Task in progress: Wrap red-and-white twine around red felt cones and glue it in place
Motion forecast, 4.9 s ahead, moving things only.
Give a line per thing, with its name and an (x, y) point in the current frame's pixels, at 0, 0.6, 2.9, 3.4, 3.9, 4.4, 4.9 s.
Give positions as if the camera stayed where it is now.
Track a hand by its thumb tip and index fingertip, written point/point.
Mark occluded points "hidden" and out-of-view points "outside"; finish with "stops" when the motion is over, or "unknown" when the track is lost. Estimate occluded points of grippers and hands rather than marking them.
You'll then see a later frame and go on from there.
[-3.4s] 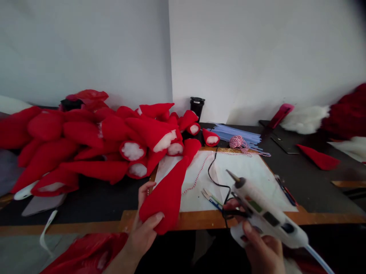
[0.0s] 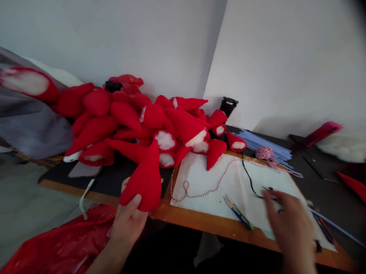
stuffed red felt cone: (145, 181) (162, 191) hidden hidden (180, 210) (198, 216) (197, 217)
red-and-white twine strand: (192, 195) (206, 179) (207, 175) (208, 181) (209, 186) (215, 202) (198, 188)
left hand: (139, 190)/(137, 177) (163, 201)/(151, 187) unknown
right hand: (263, 193)/(267, 194) (214, 185)/(209, 186) (210, 177)/(204, 180) (212, 187)/(204, 188) (210, 195)/(202, 191) (201, 208)/(201, 190) (201, 209)/(199, 193)

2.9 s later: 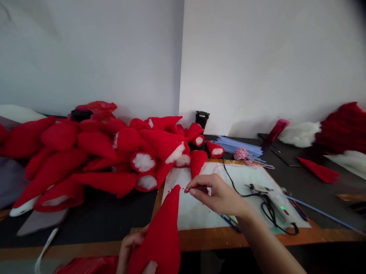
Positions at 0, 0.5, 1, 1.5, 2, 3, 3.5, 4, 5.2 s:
stuffed red felt cone: hidden hidden (167, 235) (185, 236) (185, 237) (171, 204) (173, 205) stops
red-and-white twine ball: (241, 155) (241, 155) (241, 155) (241, 155) (241, 155) (241, 155) (242, 152) (274, 96) outside
red-and-white twine strand: (186, 190) (188, 196) (189, 200) (199, 216) (181, 205) (175, 228) (234, 203) (244, 190) (255, 201)
right hand: (191, 191)/(186, 195) (193, 200)/(186, 204) (191, 210)/(184, 208) (188, 226)/(186, 207) (189, 228)/(185, 210) (224, 213)/(218, 202) (238, 144)/(240, 143) (274, 91)/(269, 85) outside

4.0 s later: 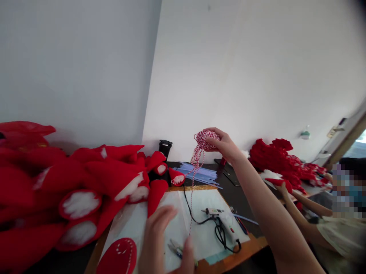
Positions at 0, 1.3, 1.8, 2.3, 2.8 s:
red-and-white twine ball: (207, 140) (267, 138) outside (286, 149) (217, 175)
red-and-white twine strand: (191, 217) (198, 225) (216, 232) (264, 255) (215, 263)
right hand: (205, 138)/(204, 133) (274, 133)/(270, 134) outside (308, 137)/(295, 138) (258, 187)/(249, 171)

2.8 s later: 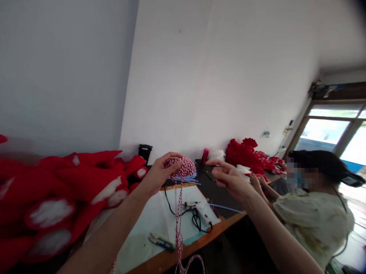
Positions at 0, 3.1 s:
red-and-white twine ball: (182, 167) (185, 190)
red-and-white twine strand: (179, 228) outside
left hand: (184, 162)/(184, 159) outside
right hand: (210, 172)/(207, 163) (313, 252)/(297, 243)

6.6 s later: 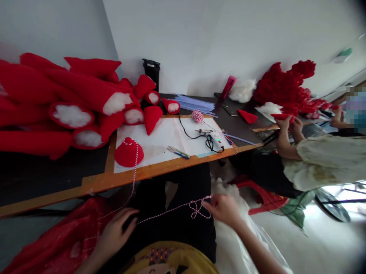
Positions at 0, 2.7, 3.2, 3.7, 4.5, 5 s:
stuffed red felt cone: (129, 153) (129, 153) (129, 154) (139, 147) (147, 161) (145, 163)
red-and-white twine strand: (186, 205) hidden (135, 156) (116, 136) (134, 135) (138, 140)

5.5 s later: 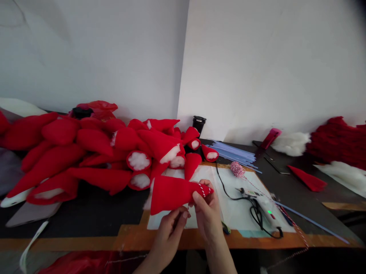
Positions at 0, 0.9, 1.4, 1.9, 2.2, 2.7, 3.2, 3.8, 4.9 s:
stuffed red felt cone: (176, 194) (182, 231) (172, 224) (193, 192) (193, 219) (199, 185) (203, 186) (206, 189) (206, 195)
red-and-white twine strand: (188, 208) (182, 200) (183, 208) (184, 217) (181, 205) (184, 216) (182, 209) (177, 217) (208, 198)
left hand: (189, 211)/(189, 219) (175, 190)/(172, 198) unknown
right hand: (195, 192)/(200, 185) (201, 208)/(200, 195) (199, 202)/(197, 191) (204, 189)/(210, 185) (211, 202)/(211, 193) (218, 184)/(220, 181) (217, 188)/(223, 186) (220, 189)/(226, 187) (227, 192)/(224, 185)

